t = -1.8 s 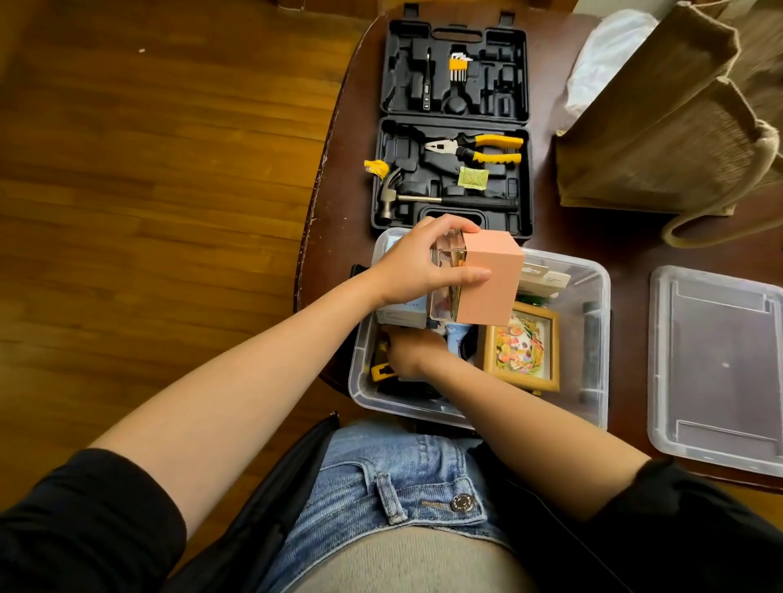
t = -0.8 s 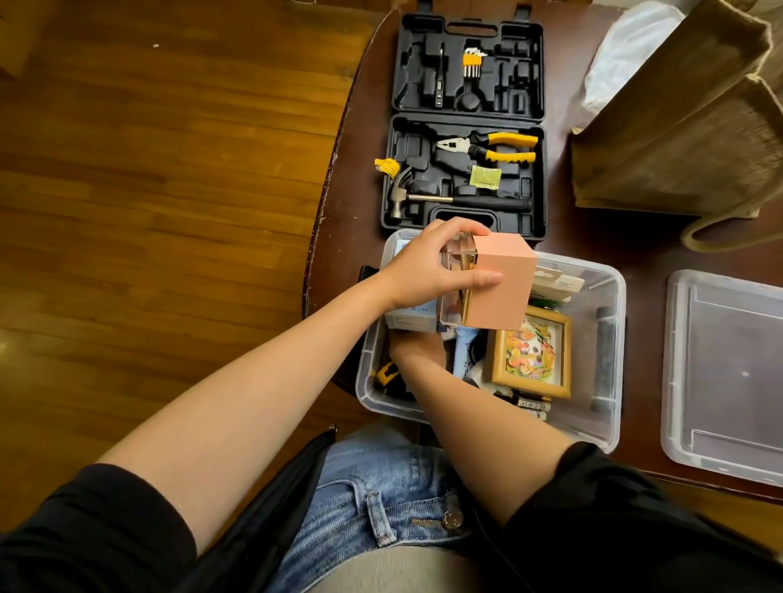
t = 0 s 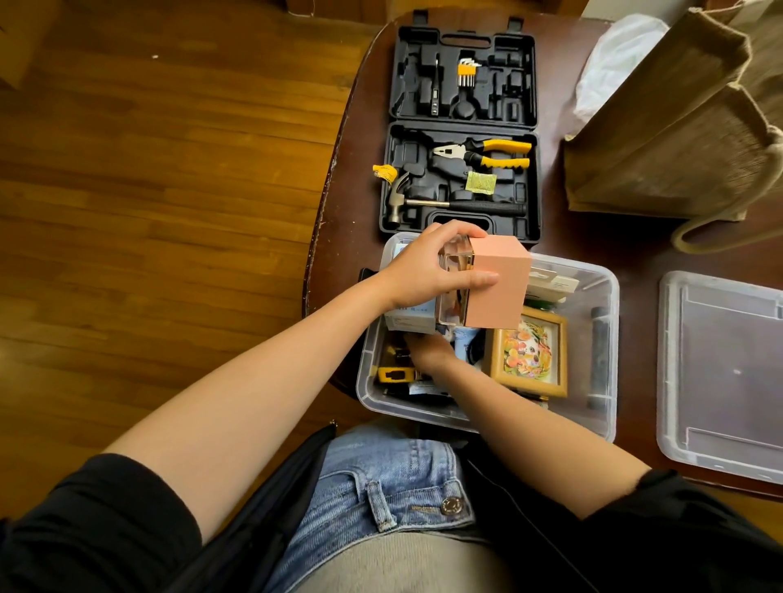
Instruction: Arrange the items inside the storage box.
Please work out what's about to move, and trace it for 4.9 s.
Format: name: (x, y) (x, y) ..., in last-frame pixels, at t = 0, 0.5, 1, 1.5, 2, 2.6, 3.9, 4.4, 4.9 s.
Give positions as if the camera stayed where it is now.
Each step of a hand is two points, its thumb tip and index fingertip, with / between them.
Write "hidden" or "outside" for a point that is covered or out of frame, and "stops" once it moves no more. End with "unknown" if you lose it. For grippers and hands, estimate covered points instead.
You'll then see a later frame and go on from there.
pink box with clear lid: (487, 282) (496, 294) (508, 365) (511, 385) stops
wooden picture frame: (527, 351) (527, 351) (527, 351) (540, 354) (530, 361) (563, 387) (474, 320) stops
bunch of black and white batteries: hidden (498, 367) (585, 359) (626, 352) (651, 339) (627, 308) (543, 359) (550, 350) (537, 345)
left hand: (488, 273)/(484, 235) (488, 297)/(488, 249) (490, 366)/(494, 322) (544, 372)/(541, 316) (552, 368)/(554, 313) (537, 373)/(573, 365) (461, 278)/(469, 282) (467, 280)/(474, 280) (458, 281)/(472, 282)
right hand: (413, 338)/(408, 339) (485, 349)/(490, 373) (568, 336)/(572, 365) (600, 331)/(598, 357) (620, 317)/(616, 344) (600, 297)/(591, 316) (538, 370)/(531, 357) (537, 351)/(538, 363) (534, 345)/(536, 354)

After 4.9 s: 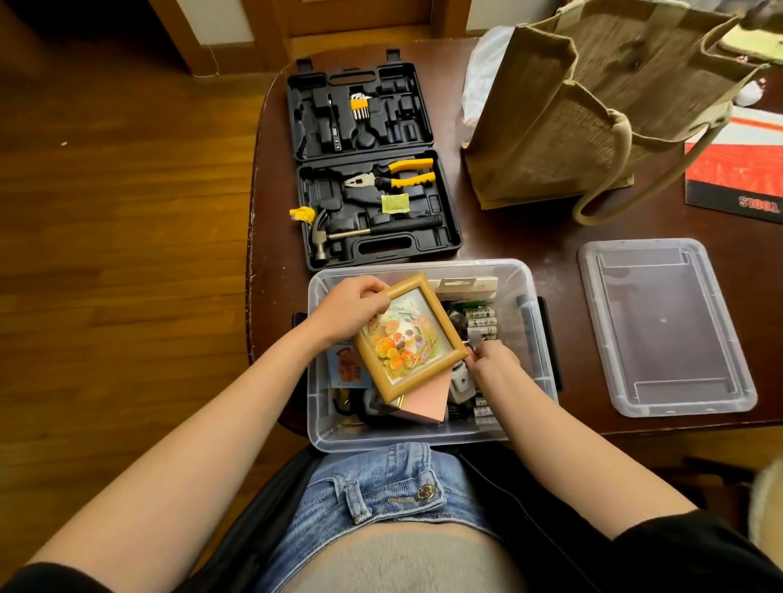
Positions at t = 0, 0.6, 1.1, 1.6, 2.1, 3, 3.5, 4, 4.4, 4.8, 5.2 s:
wooden picture frame: (407, 339) (408, 339) (409, 338) (407, 335) (366, 369) (383, 365) (490, 335) (480, 348) (488, 323) stops
light blue product box: (347, 363) (347, 363) (347, 363) (347, 363) hidden hidden (377, 341) (366, 305) (435, 322) (438, 348) (471, 371)
cartoon boy figurine in red shirt: (397, 303) (397, 303) (397, 303) (397, 303) (397, 303) (397, 303) (397, 303) (397, 303) (397, 303) (388, 309) (381, 310)
bunch of black and white batteries: (475, 345) (473, 359) (481, 363) (488, 390) (488, 390) hidden hidden hidden hidden hidden hidden
left hand: (383, 305)/(396, 303) (382, 304)/(394, 300) (385, 304)/(396, 300) (376, 305)/(394, 295) (351, 342)/(373, 325) (390, 342)/(384, 320) (380, 357)/(387, 291) (363, 281)/(344, 263) (423, 311)/(412, 296) (377, 328)/(363, 285) (402, 333)/(361, 300)
right hand: (477, 344)/(479, 352) (469, 356)/(450, 346) (477, 361)/(463, 353) (475, 335)/(464, 333) (435, 359)/(442, 365) (395, 363)/(387, 348) (511, 319)/(496, 314) (490, 316)/(479, 305) (430, 350)/(413, 292) (442, 377)/(416, 316) (463, 387)/(431, 334)

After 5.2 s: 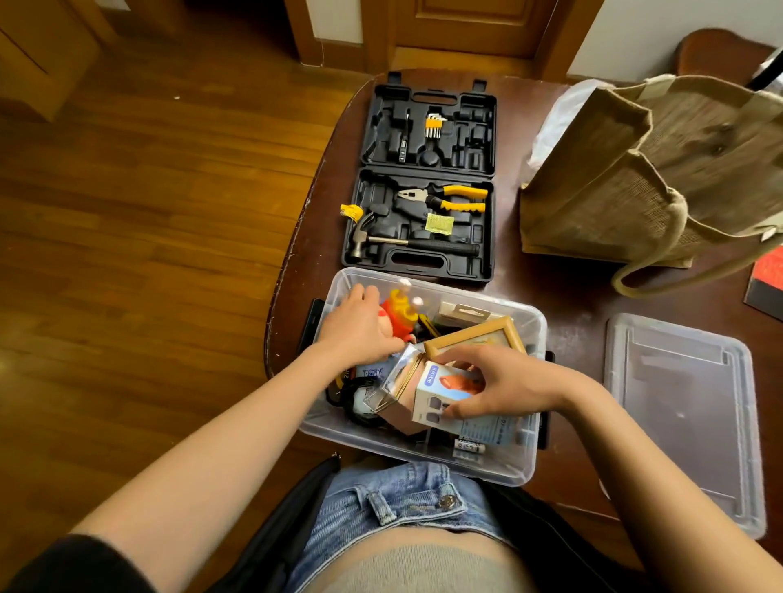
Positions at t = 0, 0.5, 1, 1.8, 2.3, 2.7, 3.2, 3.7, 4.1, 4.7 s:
wooden picture frame: (483, 355) (483, 355) (483, 355) (483, 355) (483, 355) (483, 355) (483, 355) (483, 355) (483, 355) (493, 368)
light blue product box: (459, 401) (447, 391) (417, 422) stops
cartoon boy figurine in red shirt: (391, 318) (363, 368) (363, 371) (364, 369) (351, 383) stops
panda picture puzzle cube: hidden (374, 326) (375, 326) (375, 317) (382, 366) (397, 363) (385, 365) (391, 348) (409, 327) (393, 317)
white AA battery: hidden hidden hidden hidden (365, 304) (368, 304) (387, 299) (410, 292) (432, 286) (547, 322)
left hand: (405, 345)/(377, 304) (349, 386)/(336, 392) (353, 395)/(342, 391) (340, 364)/(346, 368) (377, 331)/(382, 322) (403, 350)/(392, 331) (392, 344)/(386, 332) (400, 347)/(387, 348) (400, 323)/(398, 308) (485, 348)/(475, 349)
right hand: (441, 412)/(430, 354) (426, 390)/(419, 350) (393, 316)/(394, 324) (394, 327)/(389, 306) (377, 392)/(368, 356) (383, 317)/(379, 304) (366, 318)/(356, 293) (377, 316)/(381, 320) (439, 297)/(434, 297) (543, 327)/(541, 333)

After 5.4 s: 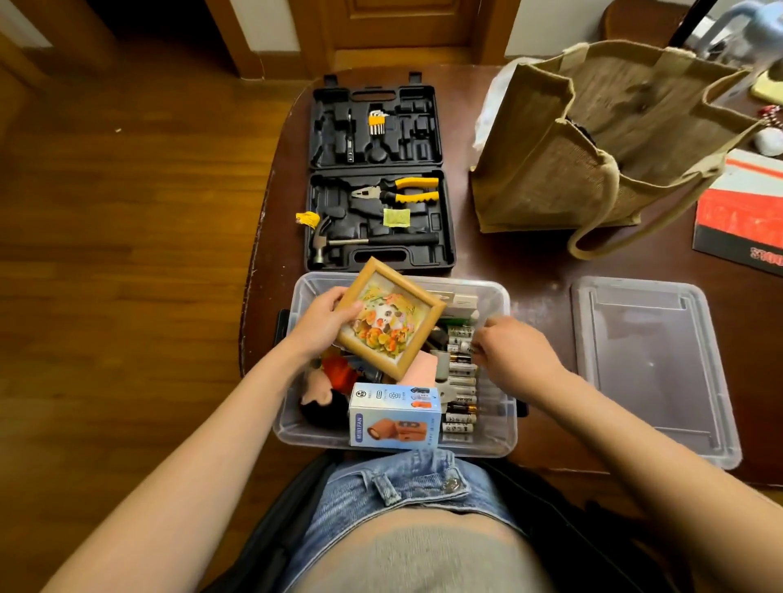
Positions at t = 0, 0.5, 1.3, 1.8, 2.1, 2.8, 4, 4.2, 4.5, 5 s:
wooden picture frame: (388, 318) (379, 320) (369, 376) (381, 373) (368, 371) (363, 369) (369, 349) stops
white AA battery: (470, 348) (452, 352) (448, 360) hidden hidden hidden hidden hidden hidden hidden
small battery: hidden hidden hidden hidden hidden hidden (460, 298) (468, 353) hidden hidden
left hand: (362, 301)/(363, 295) (354, 305)/(357, 299) (361, 343)/(356, 371) (358, 345)/(362, 347) (347, 349)/(352, 342) (345, 350)/(349, 333) (353, 330)/(376, 305) (379, 324)/(392, 302) stops
right hand: (479, 346)/(482, 349) (468, 360)/(461, 364) (403, 281)/(404, 302) (336, 326)/(328, 330) (322, 328)/(328, 340) (313, 336)/(318, 345) (453, 299)/(450, 296) (476, 354)/(479, 358) (463, 363)/(465, 368) (461, 364)/(460, 369)

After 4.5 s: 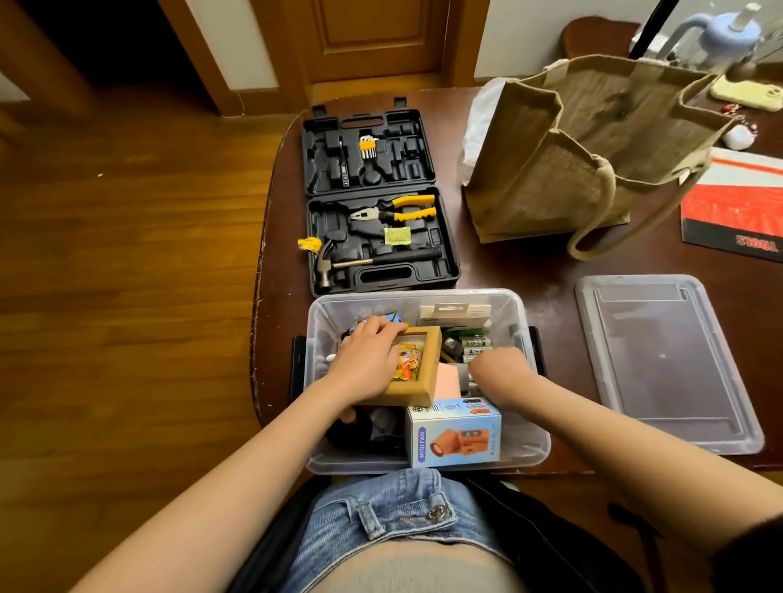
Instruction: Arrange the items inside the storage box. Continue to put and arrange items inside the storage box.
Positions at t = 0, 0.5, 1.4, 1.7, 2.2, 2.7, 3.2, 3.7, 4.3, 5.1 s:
wooden picture frame: (399, 366) (400, 366) (393, 365) (390, 367) (379, 352) (333, 333) (296, 336) (308, 347) (329, 325) (323, 340)
panda picture puzzle cube: (379, 322) (379, 322) (379, 322) (379, 322) (386, 328) (393, 333) (381, 333) (437, 314) (403, 307) (327, 339)
left hand: (396, 340)/(405, 319) (392, 340)/(401, 319) (368, 360)/(367, 333) (361, 364)/(360, 333) (364, 354)/(354, 342) (320, 336)/(299, 318) (280, 347)/(258, 339) (293, 350)/(275, 337) (318, 331)/(298, 310) (327, 335)/(299, 314)
right hand: (484, 372)/(485, 378) (480, 374)/(479, 379) (421, 333)/(435, 364) (412, 351)/(422, 369) (427, 334)/(414, 342) (398, 337)/(393, 319) (390, 332)/(401, 319) (448, 314)/(458, 300) (424, 305)/(424, 299) (356, 321)/(366, 314)

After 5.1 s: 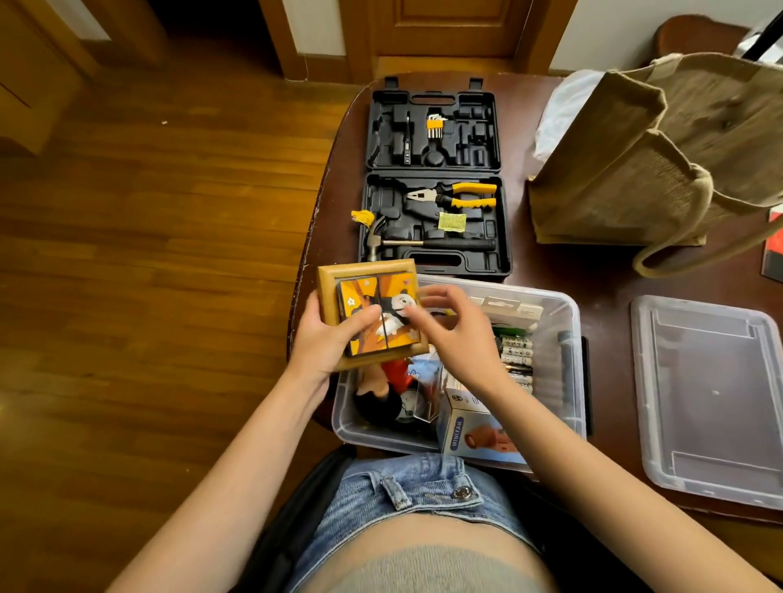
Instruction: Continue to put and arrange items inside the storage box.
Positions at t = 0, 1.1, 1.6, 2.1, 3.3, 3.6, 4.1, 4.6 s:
wooden picture frame: (372, 313) (326, 305) (367, 319) (370, 302) (373, 331) (366, 319) (367, 320) (373, 315)
light blue product box: (480, 429) (480, 429) (482, 419) (480, 318) (430, 314) stops
cartoon boy figurine in red shirt: (387, 383) (394, 343) (419, 344) (419, 344) hidden hidden hidden hidden
panda picture puzzle cube: (379, 313) (330, 303) (374, 321) (364, 299) (367, 327) (359, 316) (359, 315) (368, 312)
left hand: (378, 309)/(351, 284) (323, 302)/(293, 286) (368, 314)/(348, 295) (350, 294)/(351, 280) (346, 311)/(355, 307) (336, 301)/(352, 298) (336, 300)/(352, 296) (343, 296)/(355, 288)
right hand: (410, 299)/(418, 295) (416, 304)/(421, 320) (489, 447)/(485, 365) (475, 321)/(479, 324) (473, 428)/(479, 424) (467, 425)/(479, 422) (433, 426)/(458, 417) (419, 405)/(422, 415)

